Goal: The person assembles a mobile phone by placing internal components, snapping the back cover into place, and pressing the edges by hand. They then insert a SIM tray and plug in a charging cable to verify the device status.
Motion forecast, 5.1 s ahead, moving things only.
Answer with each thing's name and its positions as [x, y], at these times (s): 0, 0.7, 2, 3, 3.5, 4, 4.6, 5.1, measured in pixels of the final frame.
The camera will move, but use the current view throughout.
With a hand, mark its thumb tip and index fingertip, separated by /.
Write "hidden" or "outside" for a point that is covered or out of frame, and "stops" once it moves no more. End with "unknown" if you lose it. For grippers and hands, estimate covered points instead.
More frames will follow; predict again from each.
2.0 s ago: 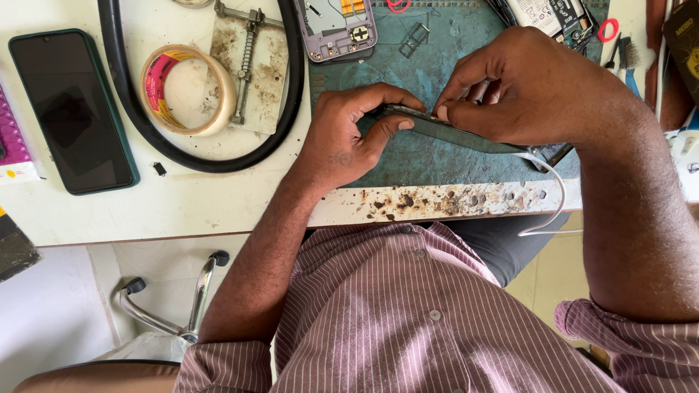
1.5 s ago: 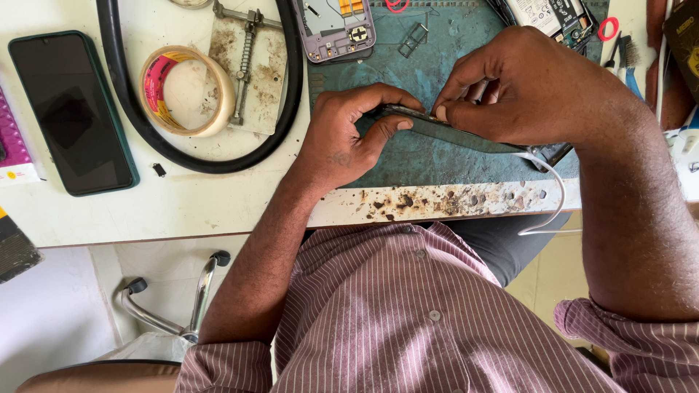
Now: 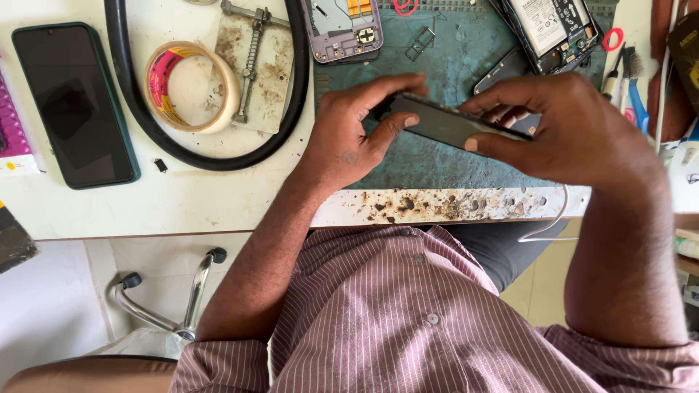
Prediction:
opened smartphone with white battery: [459, 126] [521, 87] [483, 108] [458, 88] [459, 96] [455, 101] stops
thin orange flex cable: hidden hidden hidden [520, 127] [556, 130] [507, 115] hidden hidden
left hand: [417, 123]/[423, 79] [382, 94]/[387, 51] [478, 138]/[460, 76] [441, 117]/[451, 91] [442, 118]/[448, 80] [441, 118]/[441, 77] [442, 119]/[442, 78] [443, 115]/[447, 81]
right hand: [472, 144]/[469, 108] [556, 97]/[555, 74] [494, 140]/[504, 110] [553, 143]/[548, 127] [577, 110]/[575, 112] [521, 114]/[524, 89] [532, 108]/[535, 96] [535, 107]/[529, 107]

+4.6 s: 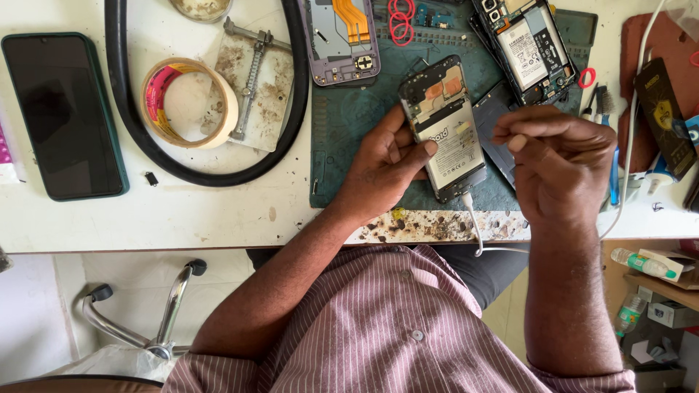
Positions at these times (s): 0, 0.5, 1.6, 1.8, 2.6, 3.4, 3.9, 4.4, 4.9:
thin orange flex cable: hidden hidden [453, 133] [430, 137] hidden [427, 129] [433, 126] stops
left hand: [433, 144]/[435, 105] [435, 141]/[439, 108] [426, 136]/[427, 99] [415, 141]/[429, 102] [411, 130]/[429, 106] [407, 128]/[427, 110] [420, 138]/[433, 108] [412, 130]/[431, 109] [410, 147]/[429, 106]
right hand: [517, 141]/[521, 131] [520, 141]/[515, 141] [466, 128]/[470, 102] [445, 129]/[467, 103] [426, 125]/[452, 108] [444, 119]/[465, 106] [444, 119]/[463, 109] [451, 122]/[466, 97] [454, 122]/[466, 103]

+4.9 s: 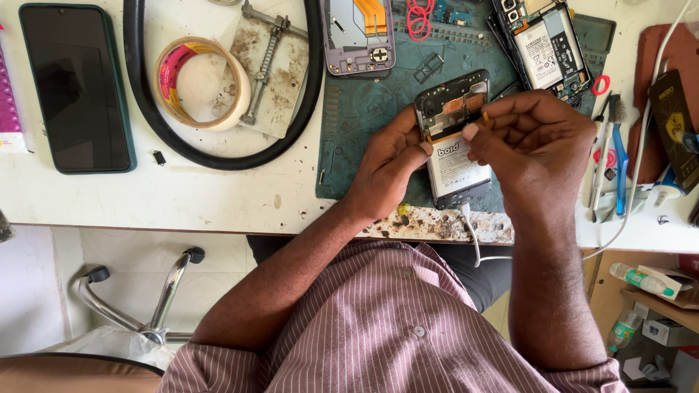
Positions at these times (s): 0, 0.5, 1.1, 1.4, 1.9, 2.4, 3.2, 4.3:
left hand: [425, 148]/[447, 108] [430, 141]/[449, 112] [428, 133]/[449, 117] [427, 131]/[450, 114] [424, 130]/[447, 109] [430, 138]/[451, 112] [427, 144]/[451, 107] [432, 131]/[448, 114]
right hand: [473, 126]/[486, 108] [474, 124]/[487, 116] [473, 126]/[486, 119] [468, 129]/[482, 122] [460, 135]/[479, 126] [486, 123]/[495, 113] [478, 123]/[486, 115] [474, 123]/[484, 117]

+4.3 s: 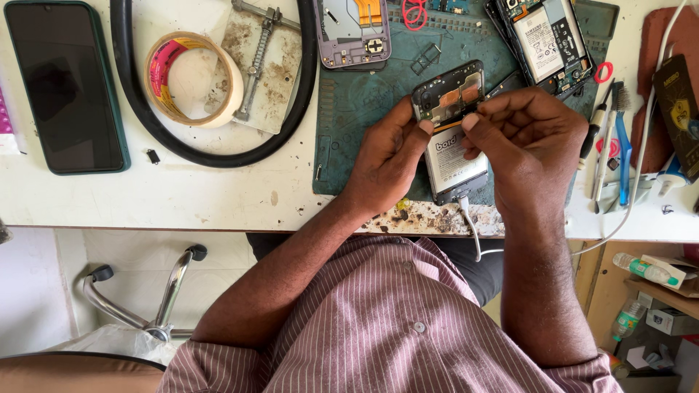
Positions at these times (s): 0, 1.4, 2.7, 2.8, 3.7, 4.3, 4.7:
right hand: [471, 115]/[482, 109] [451, 124]/[482, 80] [454, 124]/[484, 87] [454, 124]/[485, 85] [452, 127]/[484, 90] [450, 132]/[487, 98] [451, 133]/[490, 97]

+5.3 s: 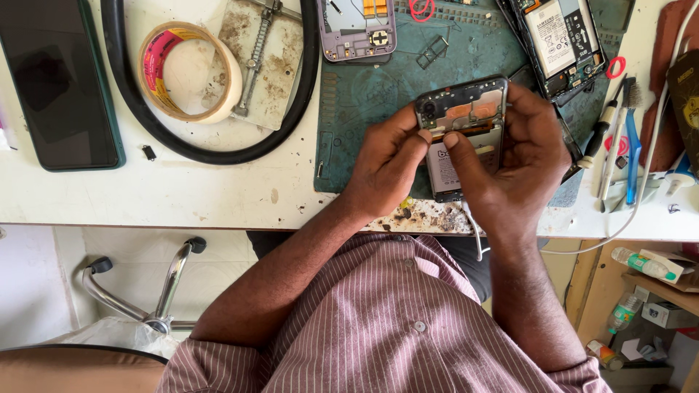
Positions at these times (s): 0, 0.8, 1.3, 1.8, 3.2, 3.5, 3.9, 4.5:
opened smartphone with white battery: [461, 139] [450, 115] [438, 145] [431, 151] [425, 152] [425, 152] [430, 159] [430, 166]
black phone back cover: hidden [539, 135] [539, 135] [539, 135] [539, 135] [539, 135] [552, 138] [565, 152]
thin orange flex cable: [463, 131] [417, 145] stops
left hand: [422, 134]/[451, 116] [416, 113]/[438, 92] [352, 87]/[359, 48] [380, 160]/[382, 152] [356, 166]/[380, 139] [367, 168]/[383, 140] [406, 191]/[423, 113] [403, 193]/[428, 113]
right hand: [454, 133]/[494, 93] [434, 169]/[496, 91] [450, 193]/[473, 113] [441, 199]/[452, 122] [388, 216]/[392, 174] [391, 216]/[392, 173] [526, 168]/[578, 129] [543, 191]/[578, 133]

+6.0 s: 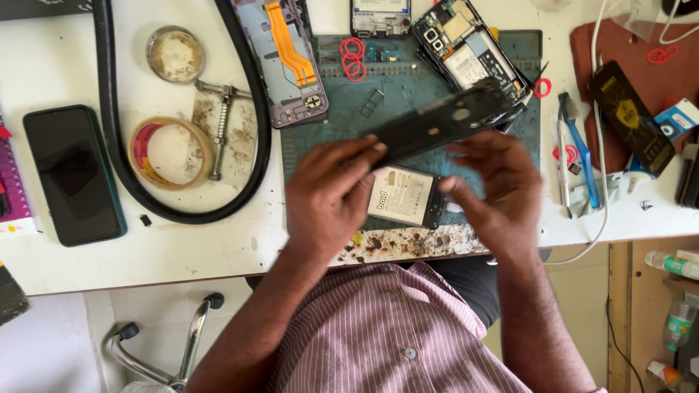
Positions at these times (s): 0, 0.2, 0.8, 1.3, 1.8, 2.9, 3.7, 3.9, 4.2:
opened smartphone with white battery: [393, 194] [393, 194] [393, 194] [393, 194] [393, 194] [376, 195] [384, 187] stops
black phone back cover: [437, 123] [466, 122] [453, 119] [384, 168] [367, 193] [368, 192] [383, 186] stops
white charging cable: [568, 260] [568, 260] [568, 260] [568, 260] [568, 260] [568, 260] [485, 220] [475, 216] [471, 217]
left hand: [378, 163]/[381, 148] [421, 195]/[418, 168] [379, 207]/[375, 175] [283, 167]/[296, 136] [294, 165]/[296, 142] [332, 198]/[346, 147] [345, 216]/[351, 149] stops
right hand: [443, 181]/[476, 133] [435, 196]/[460, 122] [508, 148]/[438, 133] [400, 221]/[406, 157] [396, 232]/[380, 194] [394, 234]/[385, 188] [450, 213]/[451, 193] stops

